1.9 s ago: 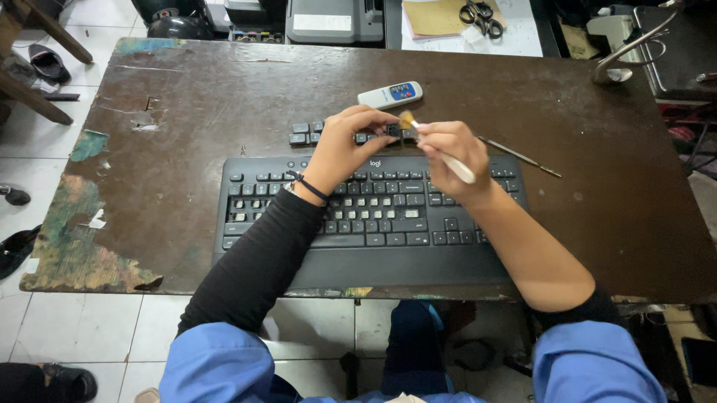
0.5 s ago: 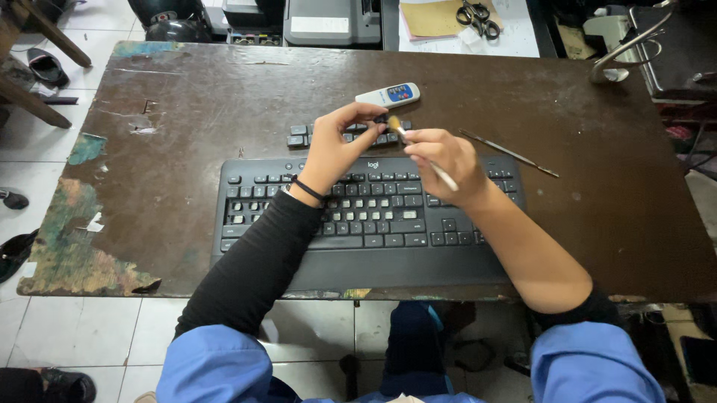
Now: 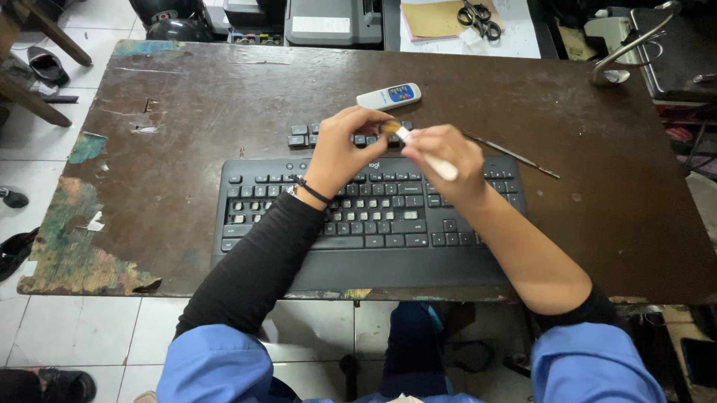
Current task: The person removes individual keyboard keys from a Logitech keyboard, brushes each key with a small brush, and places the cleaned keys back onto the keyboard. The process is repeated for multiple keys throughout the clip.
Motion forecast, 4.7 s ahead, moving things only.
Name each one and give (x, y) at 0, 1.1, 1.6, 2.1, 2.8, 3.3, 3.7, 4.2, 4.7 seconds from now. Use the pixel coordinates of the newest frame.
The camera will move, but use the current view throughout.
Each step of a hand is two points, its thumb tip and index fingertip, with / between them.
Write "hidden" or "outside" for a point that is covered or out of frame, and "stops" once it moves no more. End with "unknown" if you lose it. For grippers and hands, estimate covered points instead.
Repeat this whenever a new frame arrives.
small brush with pale handle: (420, 151) (430, 129) (427, 136) (404, 183) (403, 193) (401, 195) (404, 192) (409, 172) (409, 178)
black square keycap: (382, 129) (396, 129) (396, 138) (385, 200) stops
left hand: (387, 136)/(392, 118) (390, 137)/(400, 104) (374, 146)/(388, 82) (381, 204)/(391, 144) (387, 208)/(393, 145) (388, 206)/(392, 143) (386, 208)/(389, 139) (386, 210)/(384, 129) (386, 210)/(385, 129)
right hand: (405, 151)/(407, 148) (400, 134)/(405, 114) (399, 144)/(400, 129) (392, 207)/(402, 192) (402, 208)/(403, 197) (398, 208)/(405, 198) (397, 204)/(404, 197) (394, 187)/(404, 184) (394, 199)/(406, 195)

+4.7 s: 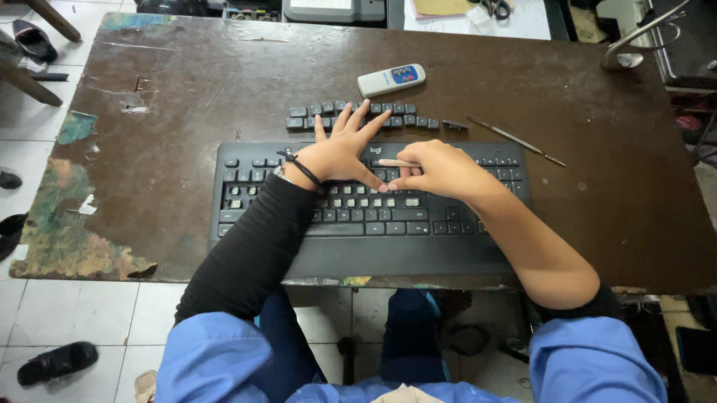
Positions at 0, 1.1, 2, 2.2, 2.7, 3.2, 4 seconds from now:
small brush with pale handle: (412, 165) (433, 103) (450, 84) (448, 89) (416, 125) (433, 119) (446, 112)
black square keycap: (410, 109) hidden (428, 74) (423, 76) (396, 108) (393, 106) (386, 105)
left hand: (389, 198)/(389, 113) (361, 91)/(366, 85) (371, 100)/(375, 99) (369, 100)/(374, 98) (389, 124)/(399, 88) (386, 124)/(396, 97) (388, 119)/(392, 94)
right hand: (397, 186)/(409, 182) (416, 109)/(416, 105) (430, 80)/(433, 68) (424, 83)/(427, 73) (399, 114)/(402, 116) (419, 109)/(401, 97) (412, 109)/(449, 83)

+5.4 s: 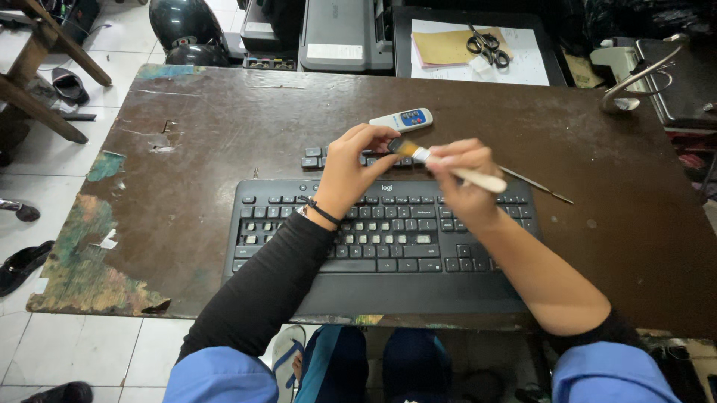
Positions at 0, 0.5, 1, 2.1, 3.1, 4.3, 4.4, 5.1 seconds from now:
small brush with pale handle: (451, 167) (455, 157) (431, 181) (447, 162) (446, 168) (445, 171) (449, 166) (463, 139)
right hand: (428, 160)/(444, 165) (433, 148)/(448, 154) (409, 175)/(420, 180) (428, 153)/(438, 159) (422, 160)/(433, 163) (422, 161)/(432, 165) (423, 159)/(437, 161) (448, 131)/(456, 136)

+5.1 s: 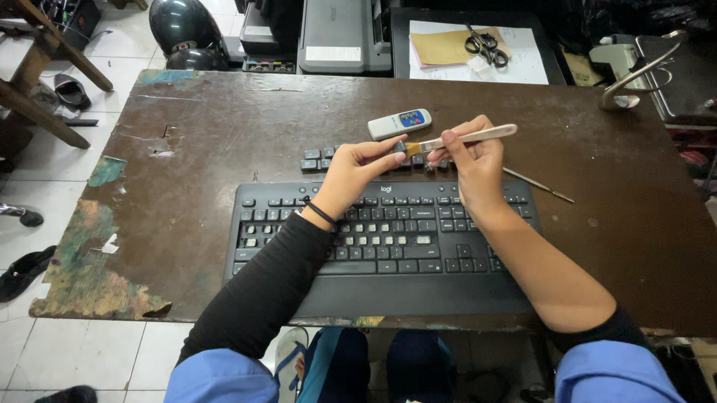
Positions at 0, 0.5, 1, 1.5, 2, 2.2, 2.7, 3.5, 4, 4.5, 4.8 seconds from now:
small brush with pale handle: (460, 139) (476, 147) (437, 154) (430, 176) (409, 215) (404, 221) (405, 221) (404, 223) (402, 257) (428, 185) (457, 148)
black square keycap: (400, 148) (400, 153) (406, 160) (402, 159) (379, 225) hidden hidden hidden (383, 229) stops
left hand: (402, 156)/(403, 134) (405, 163)/(405, 139) (411, 177)/(414, 145) (400, 164)/(403, 150) (376, 228)/(379, 169) (376, 228)/(379, 166) (378, 228)/(380, 164) (381, 229)/(383, 165) (384, 238)/(383, 153) (381, 166)/(377, 133) (376, 158)/(380, 147)
right hand: (446, 131)/(454, 136) (468, 136)/(468, 135) (412, 160)/(414, 151) (406, 168)/(406, 154) (392, 226)/(400, 216) (386, 228)/(398, 221) (388, 230)/(398, 222) (390, 232)/(399, 224) (395, 242)/(392, 227) (419, 184)/(405, 180) (439, 147)/(437, 146)

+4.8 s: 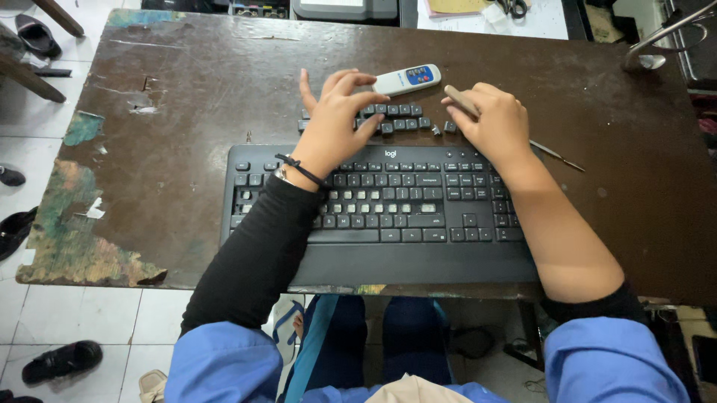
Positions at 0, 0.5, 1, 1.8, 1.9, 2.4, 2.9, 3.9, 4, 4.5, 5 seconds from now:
small brush with pale handle: (469, 107) (477, 104) (495, 110) (464, 119) (452, 138) (496, 98) (471, 115) (434, 93) (435, 92) (473, 121) (468, 123)
wider black keycap: (468, 128) (468, 128) (465, 127) (436, 111) (424, 124) (475, 106) (468, 123) hidden hidden hidden hidden
black square keycap: (417, 111) (417, 111) (417, 111) (417, 111) (417, 111) (417, 111) (417, 111) (417, 111) (415, 109) (414, 127) (414, 130)
left hand: (383, 118)/(387, 105) (386, 123)/(390, 113) (387, 119)/(391, 114) (412, 140)/(408, 105) (414, 149)/(420, 102) (406, 136)/(412, 109) (394, 115)/(396, 99) (374, 95)/(376, 88) (376, 98)/(377, 89) (412, 141)/(418, 121) (416, 146)/(419, 124)
right hand: (450, 106)/(447, 105) (460, 111)/(467, 108) (473, 134)/(472, 128) (437, 123)/(438, 102) (421, 132)/(420, 105) (476, 117)/(478, 104) (445, 132)/(446, 114) (418, 107)/(418, 102) (419, 108)/(418, 102) (422, 129)/(426, 114) (420, 132)/(428, 123)

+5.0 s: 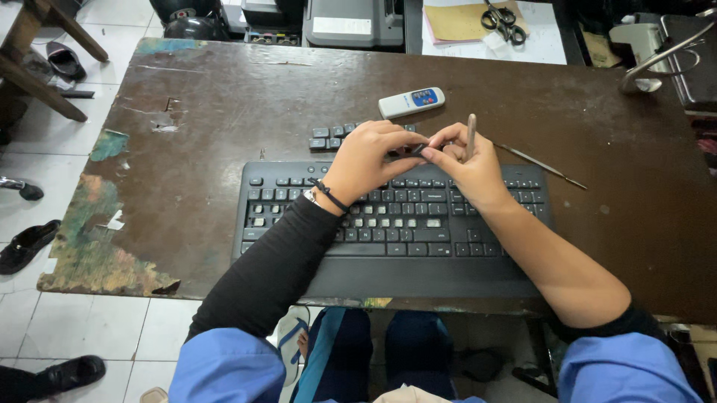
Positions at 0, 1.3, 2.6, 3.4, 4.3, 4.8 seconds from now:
small brush with pale handle: (470, 142) (478, 157) (468, 171) (449, 159) (451, 155) (447, 165)
black square keycap: (419, 149) (417, 154) (410, 155) (406, 129) (413, 120) (413, 123)
left hand: (421, 164)/(424, 143) (421, 166)/(409, 151) (420, 165)/(410, 151) (406, 118)/(416, 129) (408, 125)/(412, 113) (406, 123)/(410, 113)
right hand: (425, 150)/(433, 142) (471, 135)/(448, 154) (455, 155)/(435, 169) (429, 154)/(441, 157) (434, 148)/(441, 153) (429, 158)/(430, 163)

